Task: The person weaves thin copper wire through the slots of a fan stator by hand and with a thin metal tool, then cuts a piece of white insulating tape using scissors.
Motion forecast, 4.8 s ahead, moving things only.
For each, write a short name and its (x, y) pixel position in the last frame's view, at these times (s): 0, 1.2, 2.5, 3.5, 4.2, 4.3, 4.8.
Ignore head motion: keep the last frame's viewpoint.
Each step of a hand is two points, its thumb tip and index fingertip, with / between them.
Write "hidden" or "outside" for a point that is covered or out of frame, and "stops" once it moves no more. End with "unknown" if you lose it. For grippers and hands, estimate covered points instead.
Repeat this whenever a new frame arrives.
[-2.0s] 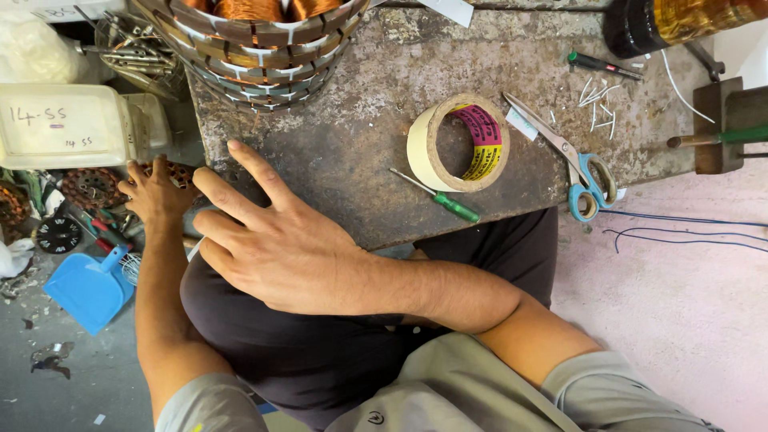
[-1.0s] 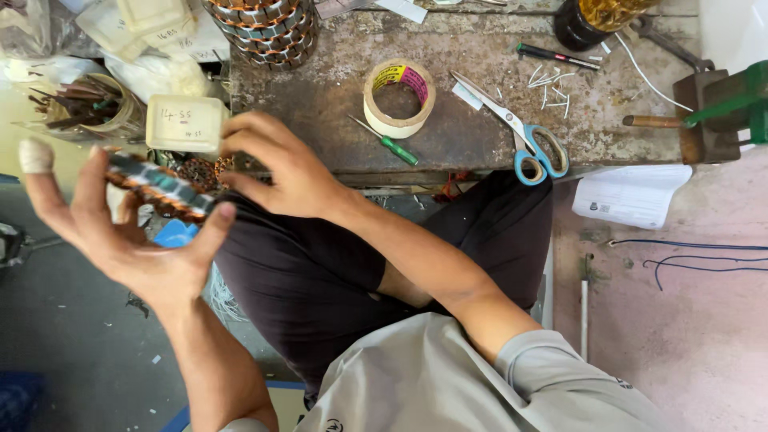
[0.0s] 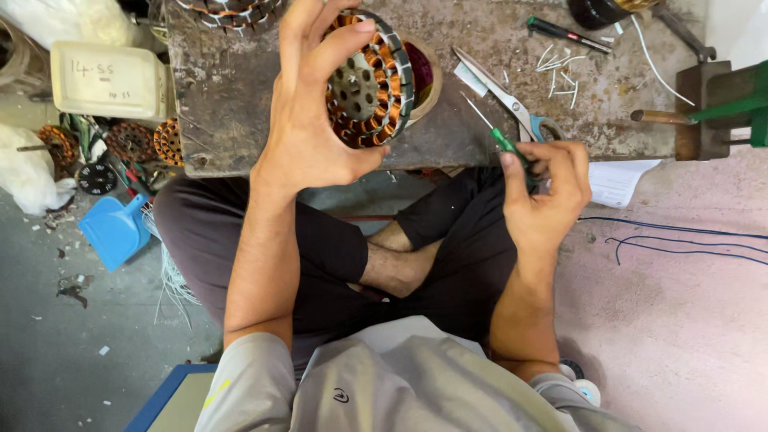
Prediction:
copper-wound fan stator: (364, 82) (349, 73) (364, 68) (374, 71) (375, 64) (371, 66) (373, 71)
small green-handled screwdriver: (499, 138) hidden (474, 113) stops
left hand: (381, 135)/(359, 45) (347, 68)/(281, 8) (350, 76)/(343, 57) (336, 65)/(329, 80) (356, 75)/(340, 67) (352, 62)/(338, 56) (386, 88)/(371, 73)
right hand: (504, 157)/(520, 149) (352, 160)/(357, 72) (387, 119)/(386, 30) (454, 68)/(464, 65) (506, 111)/(515, 110) (514, 109)/(529, 105) (396, 149)/(450, 13)

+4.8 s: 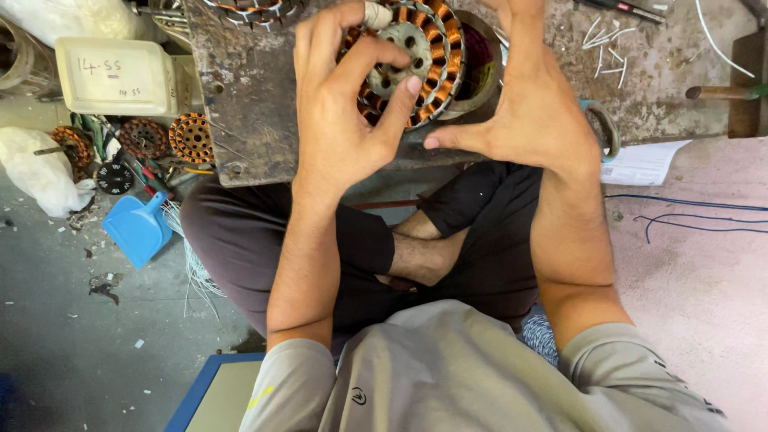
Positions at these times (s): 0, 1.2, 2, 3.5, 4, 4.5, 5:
copper-wound fan stator: (402, 60) (422, 75) (424, 76) (433, 72) stops
left hand: (417, 79)/(400, 63) (375, 54)/(364, 56) (409, 93)/(400, 62) (445, 92)/(437, 85) (441, 89)/(434, 85) (438, 84)/(433, 76) (431, 73)/(422, 72)
right hand: (427, 144)/outside (421, 153)/(486, 24) (444, 90)/(438, 73) (457, 104)/(465, 82) (463, 81)/(483, 75) (468, 75)/(483, 69) (509, 61)/(531, 49)

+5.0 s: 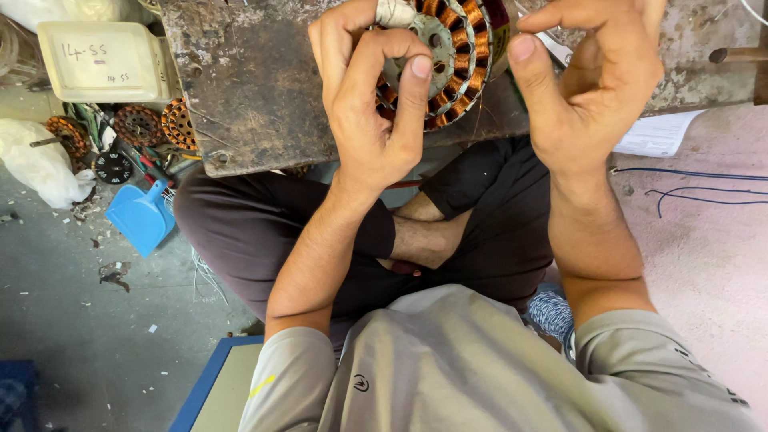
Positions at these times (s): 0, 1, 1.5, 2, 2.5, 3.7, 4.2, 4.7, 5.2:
copper-wound fan stator: (432, 58) (428, 62) (396, 65) (368, 67) (367, 70) (390, 58) (379, 59) (370, 60) (361, 95)
left hand: (428, 58)/(419, 56) (433, 49)/(424, 48) (374, 52)/(372, 61) (317, 100)/(364, 30) (317, 95)/(367, 27) (371, 88)/(336, 38) (328, 69)/(301, 53) (313, 83)/(263, 53) (320, 103)/(258, 88)
right hand: (516, 41)/(540, 26) (483, 65)/(489, 48) (433, 63)/(434, 44) (443, 60)/(439, 57) (546, 45)/(539, 36) (380, 116)/(432, 34) (385, 113)/(434, 34) (382, 111)/(431, 29) (399, 129)/(397, 102)

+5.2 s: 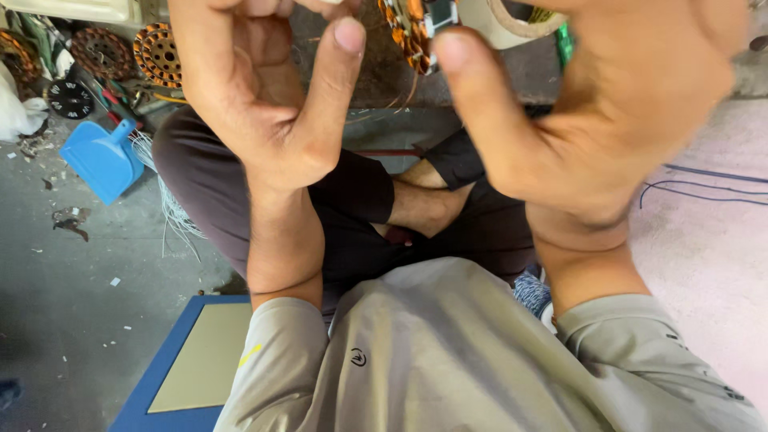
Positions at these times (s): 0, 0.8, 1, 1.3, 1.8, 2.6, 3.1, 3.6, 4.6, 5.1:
copper-wound fan stator: (418, 24) (424, 28) (420, 24) (430, 22) (430, 27) (457, 2) (444, 23) (449, 25) (432, 11) (412, 11)
left hand: (355, 31)/outside (324, 16)/outside outside (329, 26)/outside (255, 19)/outside (408, 17)/outside (396, 11)/outside (400, 14)/outside outside (349, 14)/(354, 15)
right hand: (455, 76)/(465, 38) (476, 49)/(495, 17) (472, 42)/(495, 13) (432, 51)/(439, 3) (400, 27)/(395, 13) outside outside outside outside outside

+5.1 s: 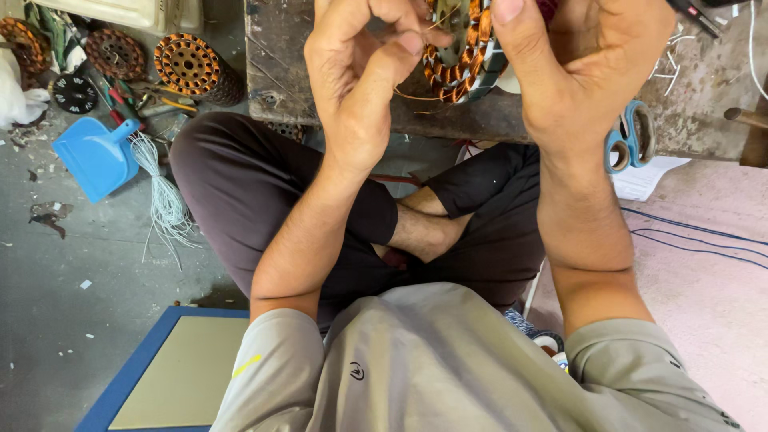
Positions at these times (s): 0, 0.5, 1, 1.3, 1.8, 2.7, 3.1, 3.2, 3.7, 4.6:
copper-wound fan stator: (462, 42) (451, 44) (455, 49) (450, 49) (456, 49) (477, 45) (467, 44) (466, 48) (467, 50) (487, 42)
left hand: (408, 37)/(413, 38) (413, 50)/(413, 47) (441, 30)/(430, 28) (425, 23)/(416, 27) (425, 29)/(418, 27) (458, 27)/(450, 9) (455, 41)/(445, 9) (450, 44)/(442, 13) (442, 61)/(429, 27) (478, 97)/(477, 26)
right hand: outside/(523, 5) (494, 57)/(495, 29) (484, 49)/(479, 35) (493, 47)/(487, 32) (516, 16)/outside (499, 40)/(522, 24) (495, 51)/(516, 36) (496, 56)/(514, 33) (508, 66)/(522, 49) (632, 77)/(643, 60)

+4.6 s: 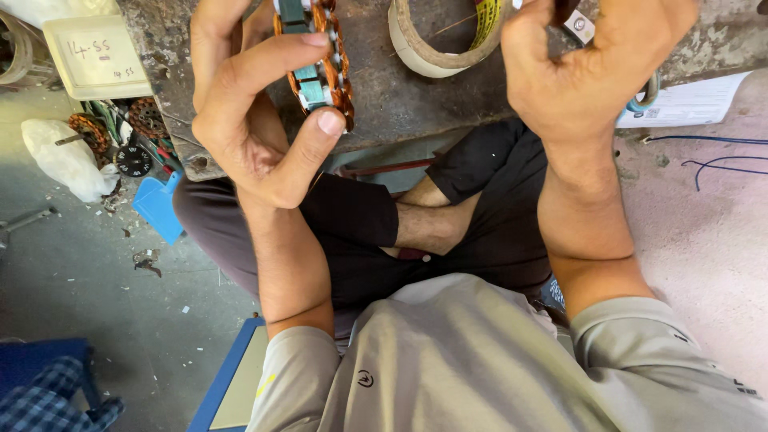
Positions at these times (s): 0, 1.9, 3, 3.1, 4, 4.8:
copper-wound fan stator: (314, 60) (377, 14) stops
small white insulating sleeve: hidden hidden (522, 269) (515, 261) (493, 221) (495, 203)
left hand: (343, 110)/(313, 44) outside (510, 263)/(506, 252) (502, 258)/(500, 246) (476, 220)/(477, 210) (483, 208)/(483, 203)

